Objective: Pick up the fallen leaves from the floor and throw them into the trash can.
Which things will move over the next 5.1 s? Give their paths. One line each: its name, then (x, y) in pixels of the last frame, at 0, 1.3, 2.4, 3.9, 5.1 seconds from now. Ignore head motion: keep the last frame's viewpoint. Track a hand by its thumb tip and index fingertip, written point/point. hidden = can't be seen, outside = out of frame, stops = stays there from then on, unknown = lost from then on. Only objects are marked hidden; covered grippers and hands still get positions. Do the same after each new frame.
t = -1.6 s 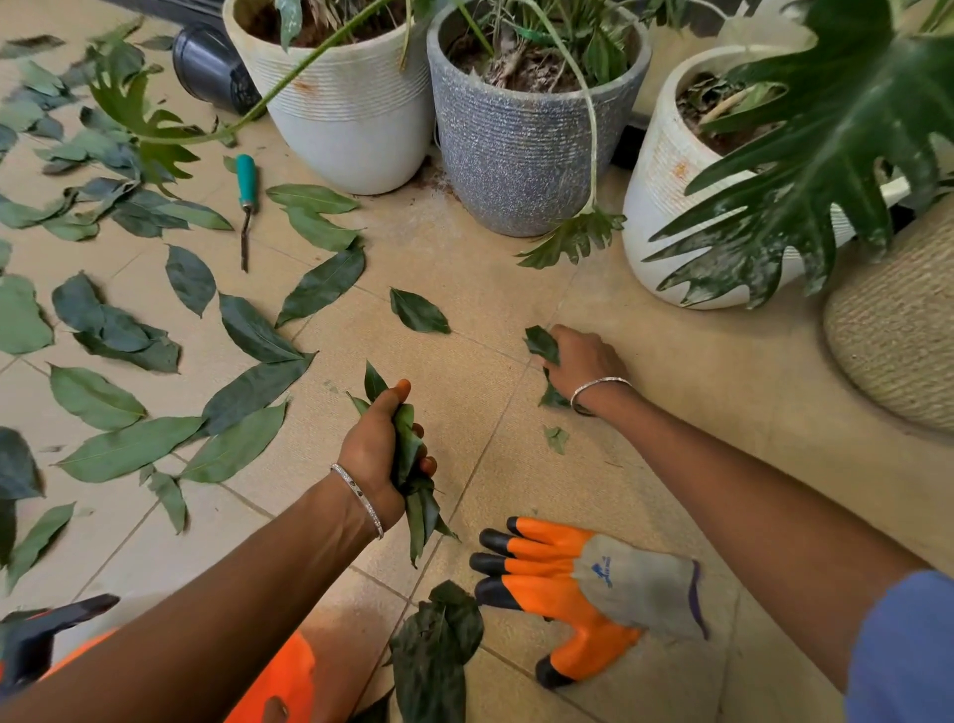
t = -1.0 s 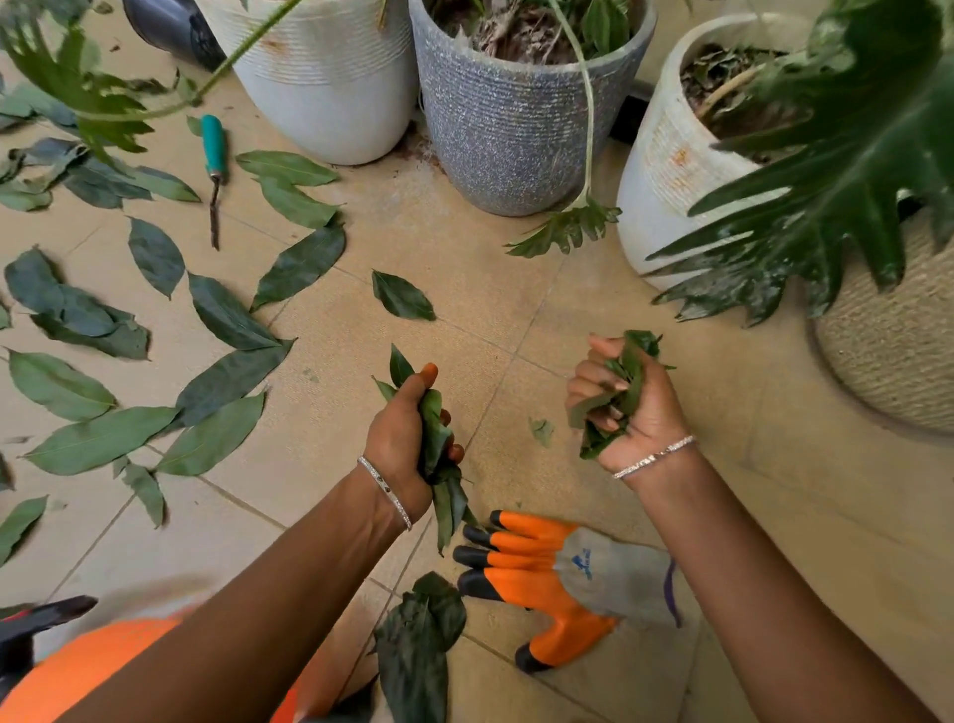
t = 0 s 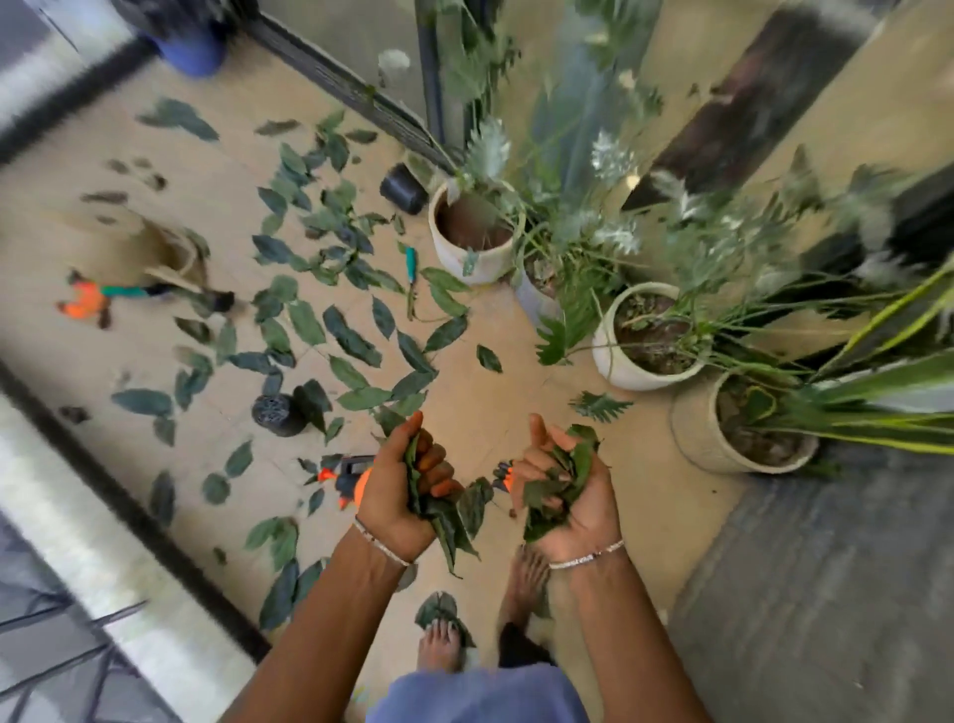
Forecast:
bunch of long green leaves: (438, 504) outside outside outside hidden
bunch of crumpled green leaves: (559, 482) outside outside outside hidden
left hand: (425, 417)/(414, 460) outside outside outside outside
right hand: (544, 430)/(527, 425) outside outside outside outside

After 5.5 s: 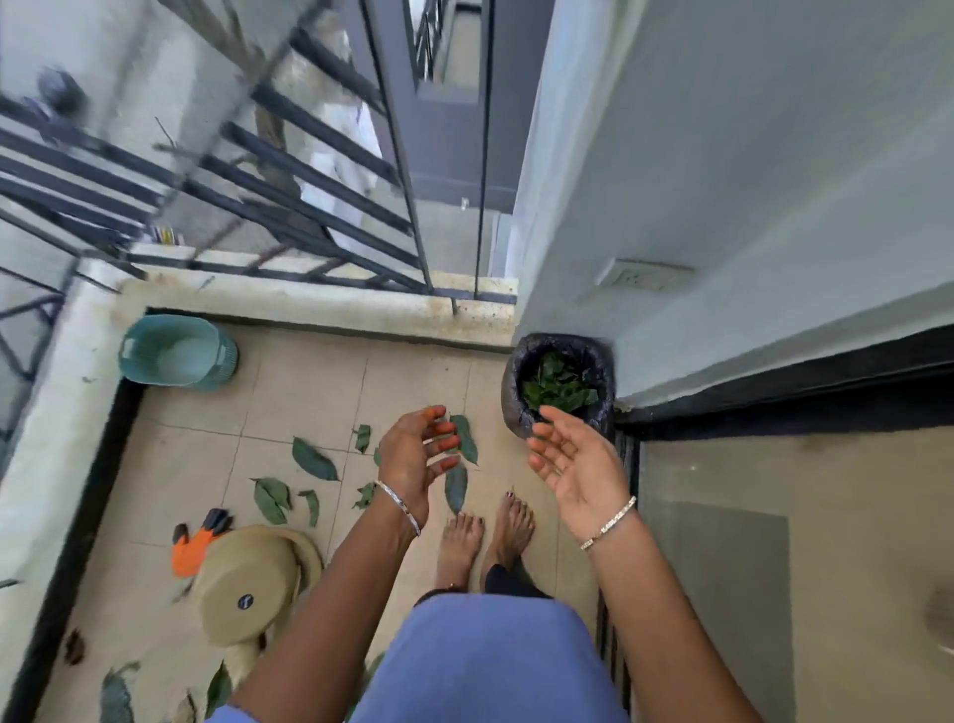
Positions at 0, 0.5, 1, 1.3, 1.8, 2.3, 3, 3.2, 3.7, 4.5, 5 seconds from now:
left hand: (432, 416)/(448, 414) (130, 442)/(164, 421) outside unknown
right hand: (556, 425)/(540, 412) (399, 379)/(366, 364) outside unknown

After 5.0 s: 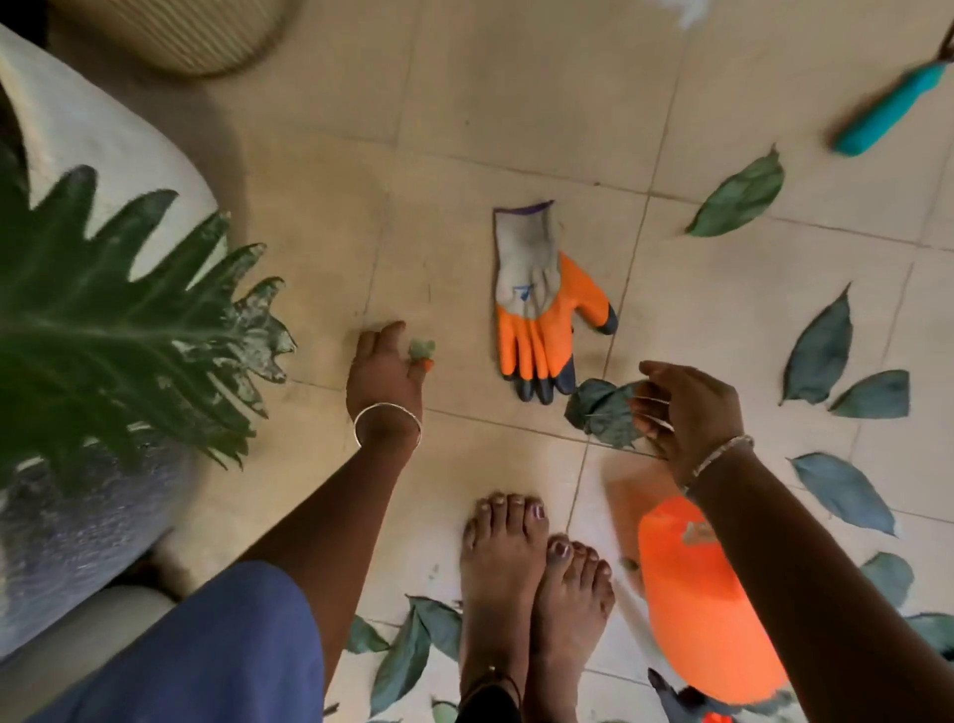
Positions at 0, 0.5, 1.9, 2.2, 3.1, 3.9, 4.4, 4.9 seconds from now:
orange and grey gardening glove: (540, 303) (539, 298) (421, 286) stops
small pale leaf scrap: (420, 349) hidden (477, 453) (495, 466) hidden hidden hidden hidden
small dark green leaf: (587, 402) hidden (586, 411) (580, 439) (523, 522) (551, 469) hidden hidden
broad dark green leaf: (619, 416) (619, 416) (619, 416) (619, 416) (619, 416) (637, 419) (808, 182) (673, 183)
left hand: (425, 363)/(405, 331) (427, 369)/(422, 367) (479, 412)/(494, 432) (504, 438)/(529, 443) (514, 422)/(502, 469) (550, 331)/(538, 402) (768, 47)/(842, 165) (746, 39)/(742, 110)
right hand: (659, 380)/(639, 371) (539, 358)/(550, 362) (590, 465)/(576, 448) (591, 414)/(588, 406) (662, 499)/(654, 487) (658, 391)/(709, 416) (875, 238)/(818, 200) (801, 221)/(826, 232)

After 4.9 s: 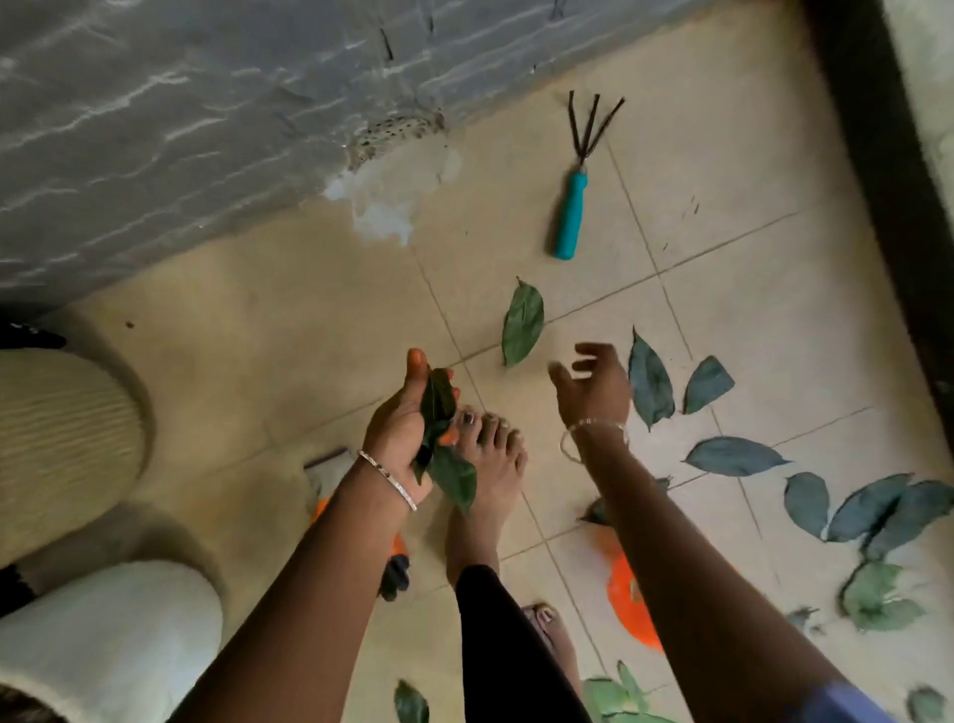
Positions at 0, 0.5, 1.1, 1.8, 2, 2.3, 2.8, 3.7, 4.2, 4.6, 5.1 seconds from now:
broad dark green leaf: (444, 447) (456, 394) hidden hidden hidden hidden hidden hidden hidden hidden hidden
bright green leaf: (522, 322) (521, 334) (768, 309) (613, 313) (612, 339) (600, 335) hidden hidden hidden hidden hidden
narrow dark green leaf: (650, 380) (650, 380) (650, 380) (650, 380) (650, 380) (644, 373) (677, 353) hidden hidden hidden hidden
torn half leaf: (707, 383) (707, 383) (707, 383) (707, 383) (707, 383) (707, 383) (707, 383) (729, 387) (657, 361) hidden hidden
oval dark green leaf: (735, 456) (735, 456) (735, 456) (735, 456) (735, 456) (735, 456) (735, 456) (735, 456) (735, 456) (744, 457) (660, 487)
glossy dark green leaf: (604, 510) (604, 510) (604, 510) (604, 510) (604, 510) (604, 510) (604, 510) (604, 510) (604, 510) (617, 510) (634, 510)
stacked bunch of green leaves: hidden hidden hidden hidden hidden hidden hidden (662, 334) (662, 355) (684, 363) (679, 377)
left hand: (424, 348)/(454, 378) (464, 325)/(468, 336) (832, 162)/(838, 247) (718, 285)/(701, 309) (706, 318)/(683, 345) (677, 323)/(651, 351) (749, 356)/(703, 370) (748, 313)/(708, 344) (728, 348)/(702, 361) (759, 354)/(729, 365) (747, 372)/(723, 383)
right hand: (554, 361)/(577, 349) (516, 319)/(537, 312) (821, 297)/(862, 317) (652, 444)/(658, 453) (648, 413)/(679, 428) (649, 402)/(666, 408) (646, 375)/(664, 354) (735, 396)/(736, 403) (691, 404)/(712, 382) (738, 445)/(755, 476) (641, 482)/(670, 491)

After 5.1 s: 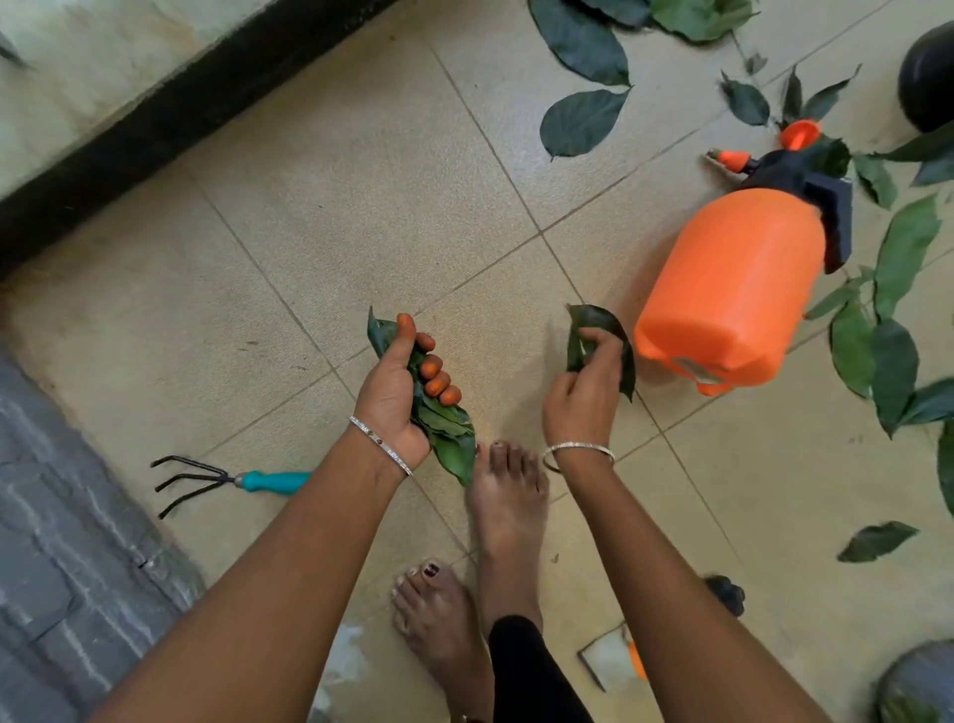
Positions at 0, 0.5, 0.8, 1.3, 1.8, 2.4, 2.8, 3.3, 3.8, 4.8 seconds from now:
oval dark green leaf: (578, 340) (563, 346) (618, 445) hidden hidden hidden hidden hidden hidden hidden
glossy dark green leaf: (613, 343) (576, 346) (624, 424) hidden hidden hidden hidden hidden hidden hidden
stacked bunch of green leaves: (432, 402) (459, 413) (458, 460) hidden hidden hidden hidden hidden hidden hidden
left hand: (413, 309)/(430, 346) (445, 318)/(463, 357) (445, 330)/(470, 385) unknown
right hand: (573, 377)/(581, 335) (567, 353)/(576, 364) (617, 374)/(605, 385) unknown

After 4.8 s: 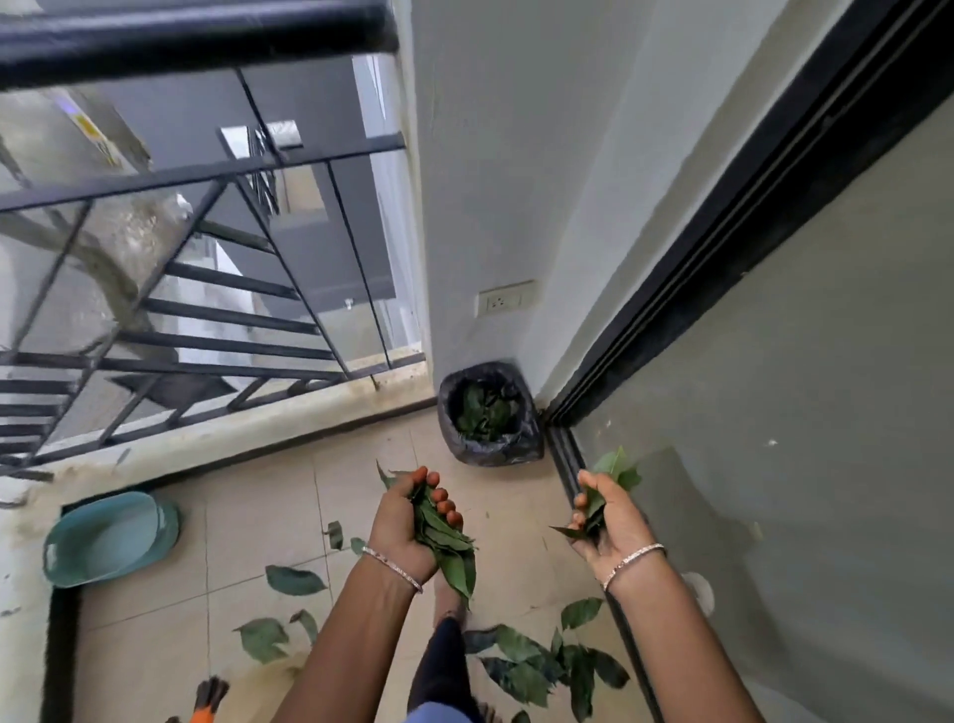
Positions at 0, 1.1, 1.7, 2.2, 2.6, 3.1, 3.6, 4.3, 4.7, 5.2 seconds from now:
stacked bunch of green leaves: (441, 532) (486, 395) hidden hidden hidden hidden hidden hidden hidden hidden
slender blue-green leaf: (436, 534) (436, 534) (436, 534) (436, 534) (436, 534) (436, 517) (388, 545) (390, 548) (379, 560) (367, 578)
wrinkled green leaf: (427, 490) (427, 490) (427, 490) (427, 490) (427, 490) (427, 490) (427, 490) (395, 544) (376, 554) (365, 573)
pointed blue-green leaf: (403, 490) (403, 490) (403, 490) (403, 490) (403, 490) (403, 490) (403, 490) (403, 490) (403, 490) (384, 499)
left hand: (430, 475)/(435, 486) (465, 380)/(484, 389) (403, 501)/(421, 500) (361, 597)/(376, 591) (375, 558)/(385, 554) (385, 515)/(397, 514) (382, 521)/(386, 521) (381, 520)/(393, 518) (364, 531)/(372, 535) (351, 546)/(360, 550)
right hand: (575, 478)/(581, 484) (529, 506)/(524, 513) (510, 522)/(504, 522) (464, 586)/(460, 584) (434, 547)/(442, 539) (433, 520)/(438, 519) (423, 516)/(421, 509) (393, 555)/(387, 549) (413, 504)/(414, 490) (402, 508)/(400, 496)

